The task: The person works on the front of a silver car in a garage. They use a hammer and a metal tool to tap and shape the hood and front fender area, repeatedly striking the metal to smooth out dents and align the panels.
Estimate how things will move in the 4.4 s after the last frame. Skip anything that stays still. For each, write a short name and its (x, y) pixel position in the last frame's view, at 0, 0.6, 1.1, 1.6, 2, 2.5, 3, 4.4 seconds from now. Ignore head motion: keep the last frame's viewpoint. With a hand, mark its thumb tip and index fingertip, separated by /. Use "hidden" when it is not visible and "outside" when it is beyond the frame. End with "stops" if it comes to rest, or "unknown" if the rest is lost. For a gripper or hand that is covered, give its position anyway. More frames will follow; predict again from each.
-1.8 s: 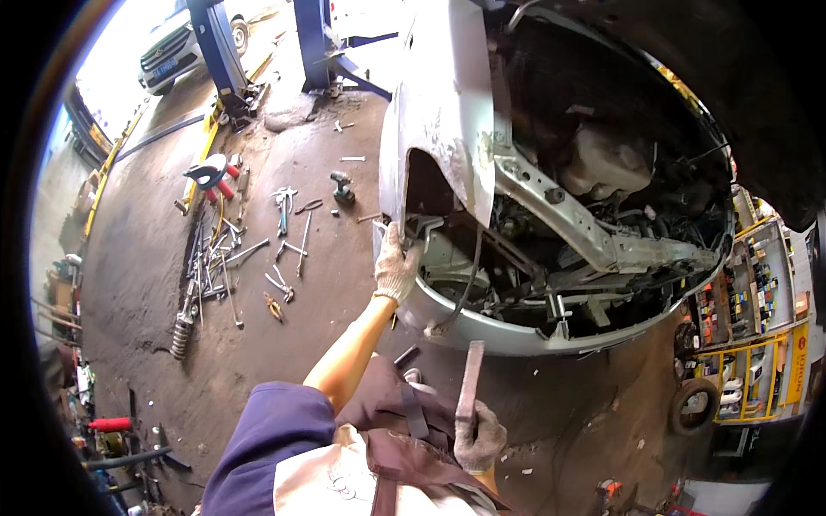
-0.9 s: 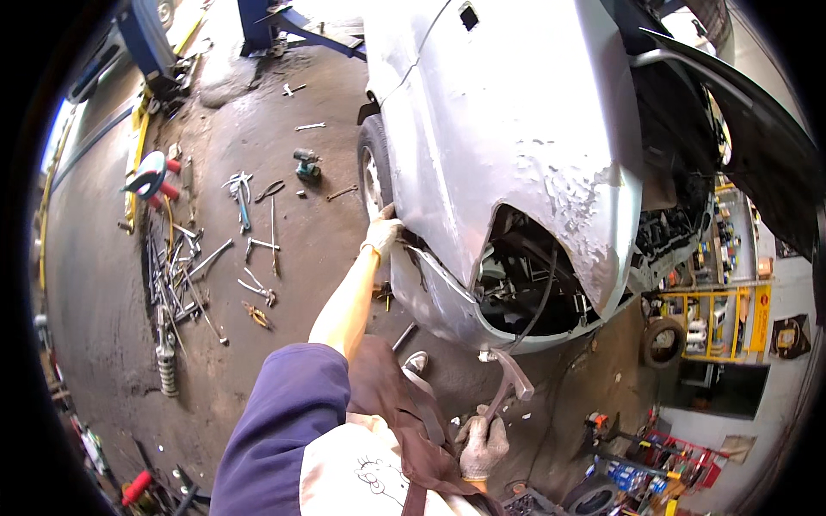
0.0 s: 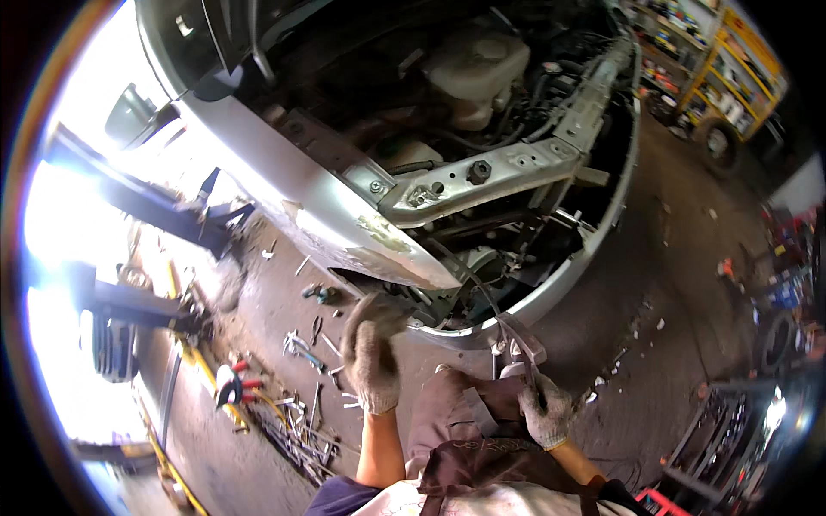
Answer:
steel body hammer: (525, 355) (563, 305) (544, 293) (538, 295) (531, 303) (518, 332) (595, 346) (519, 353)
left hand: (364, 327)/(372, 302) (372, 275)/(410, 251) (378, 273)/(424, 264) (427, 291)/(447, 301) (157, 307)/(153, 280) (225, 73)/(179, 85) (250, 108)/(243, 84) (420, 213)/(387, 246)
right hand: (524, 390)/(527, 381) (565, 343)/(564, 337) (546, 334)/(545, 329) (544, 331)/(539, 324) (544, 332)/(540, 326) (518, 363)/(514, 373) (564, 371)/(554, 377) (513, 364)/(510, 372)

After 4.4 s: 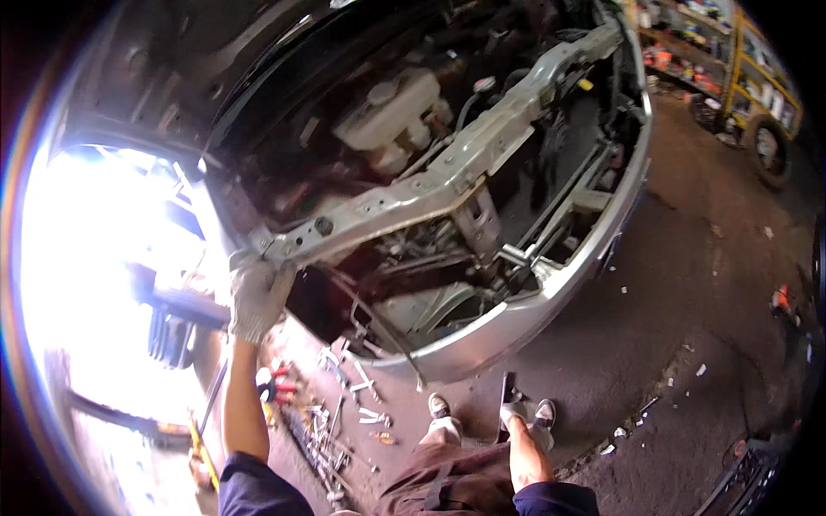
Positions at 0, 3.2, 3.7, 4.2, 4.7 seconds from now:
steel body hammer: (507, 393) (499, 431) stops
silver car hood: (168, 71) hidden (453, 38) (429, 112) (398, 122)
right hand: (504, 405)/(501, 412) (493, 10)/(500, 18) outside/(633, 6) (616, 76)/(604, 88) (615, 79)/(609, 90)

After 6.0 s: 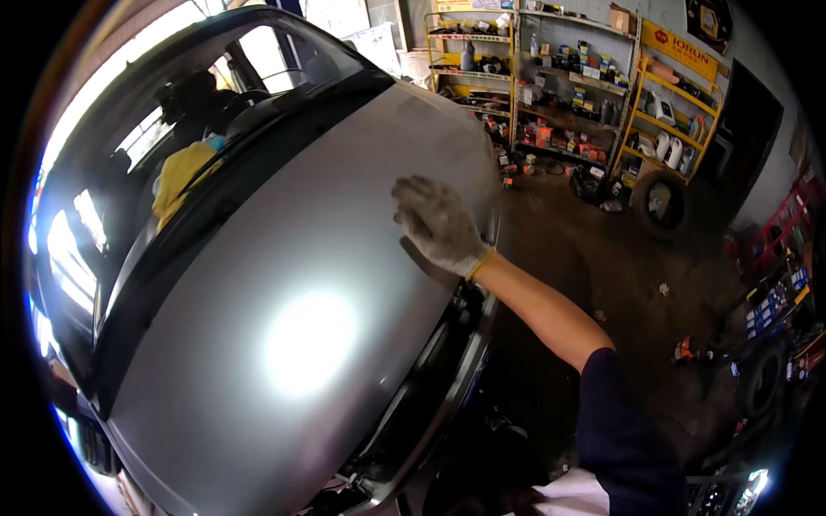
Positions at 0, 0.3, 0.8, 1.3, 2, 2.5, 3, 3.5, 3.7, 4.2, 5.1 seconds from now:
silver car hood: (303, 303) (359, 248) (385, 221) (395, 196) (358, 199) (407, 159) (405, 168) (364, 226) (333, 262) (328, 267) (380, 198)
left hand: outside/(234, 515) (263, 437)/(266, 425) (292, 360)/(296, 352) (307, 316)/(311, 315) (389, 272)/(378, 294) (386, 287)/(379, 307) (393, 328)/(382, 334) (369, 375)/(347, 395) (385, 371)/(361, 403) (371, 387)/(353, 371) (351, 416)/(342, 422)
right hand: (406, 216)/(400, 197) (417, 200)/(424, 175) (422, 191)/(428, 170) (446, 203)/(447, 181) (504, 142)/(491, 125) (473, 157)/(460, 142) (479, 186)/(465, 166) (488, 157)/(474, 148) (491, 165)/(481, 154) (468, 221)/(449, 206) (450, 270)/(424, 254)

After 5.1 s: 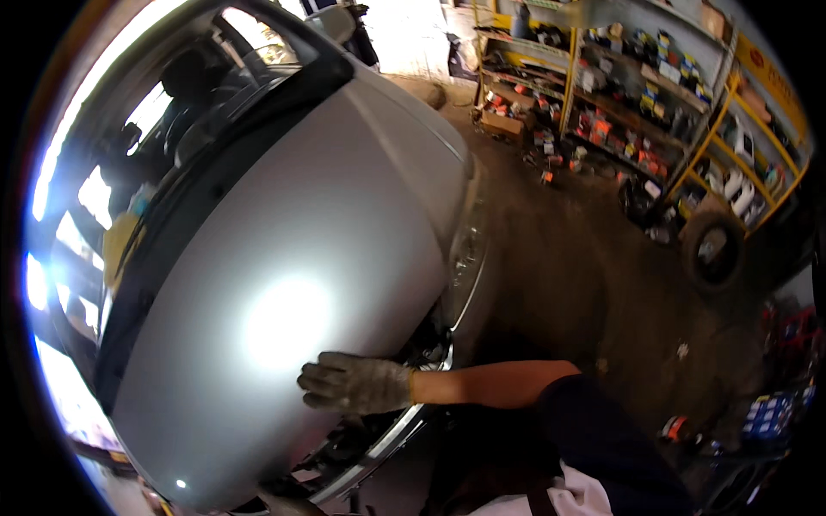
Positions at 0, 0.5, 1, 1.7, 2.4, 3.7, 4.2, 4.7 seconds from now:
silver car hood: (290, 290) (322, 253) (299, 288) (190, 430) (159, 455) (142, 453) stops
left hand: (255, 487)/(256, 480) (285, 408)/(257, 404) (296, 424)/(264, 420) (247, 503)/(238, 500) (168, 496)/(172, 488) (162, 481)/(167, 471) (130, 446)/(131, 438) (124, 435)/(118, 424)
right hand: (341, 409)/(309, 395) (399, 201)/(400, 168) (335, 325)/(335, 270) (202, 453)/(181, 429) (161, 468)/(148, 456) (148, 485)/(141, 478) (162, 485)/(153, 480) (155, 485)/(148, 481)

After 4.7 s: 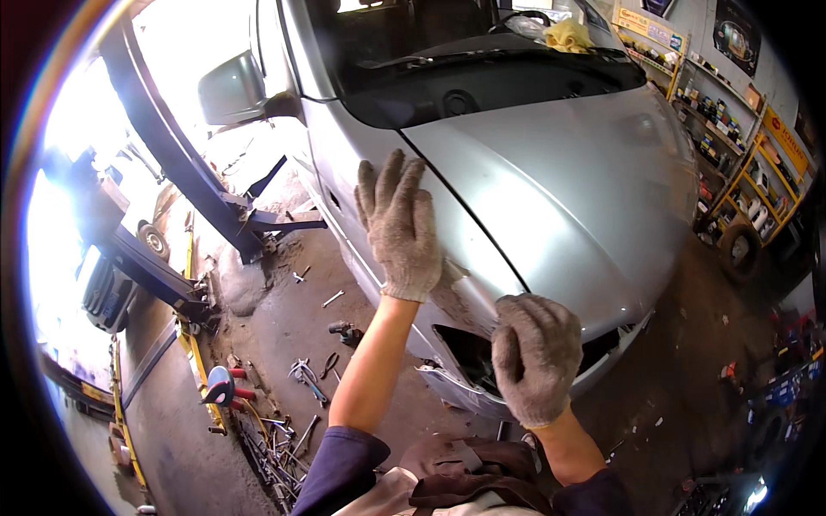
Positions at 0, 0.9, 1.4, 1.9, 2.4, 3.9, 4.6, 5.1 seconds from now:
left hand: (421, 193)/(420, 163) (428, 188)/(431, 161) (431, 188)/(436, 159) (432, 187)/(438, 161) (436, 181)/(442, 157) (437, 213)/(448, 187) (466, 220)/(472, 207) unknown
right hand: (509, 329)/(513, 309) (467, 318)/(487, 337) (603, 347)/(601, 318) (655, 281)/(713, 255) (630, 268)/(672, 229) (519, 319)/(546, 286) (594, 270)/(618, 227) (562, 377)/(585, 354)

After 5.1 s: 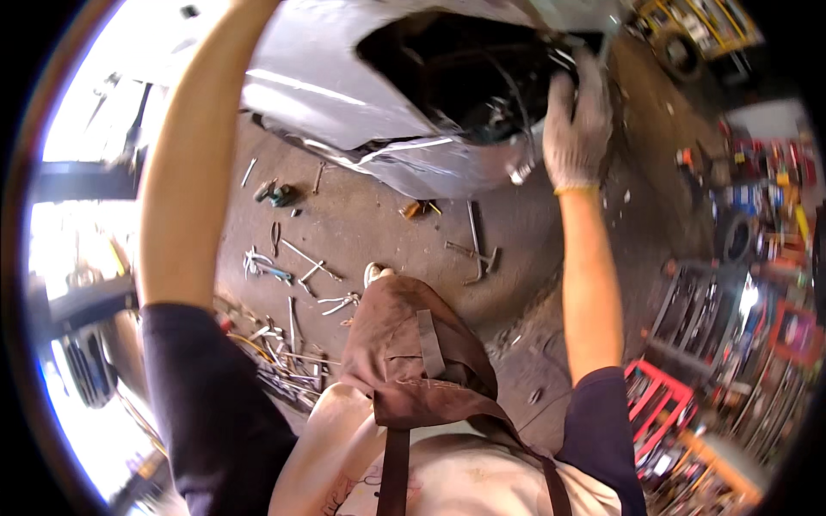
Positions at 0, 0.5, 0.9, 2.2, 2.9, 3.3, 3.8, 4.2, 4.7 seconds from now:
steel body hammer: (474, 254) (474, 254) (474, 254) (499, 273) (651, 185) (670, 116) (664, 98) (741, 160) (744, 93)
right hand: (567, 74)/(583, 50) (477, 365)/(468, 370) (499, 318)/(494, 316) (469, 270)/(463, 273) (572, 221)/(564, 209) (621, 161)/(607, 146) (616, 154)/(602, 150) (676, 180)/(666, 175) (676, 131)/(674, 124)

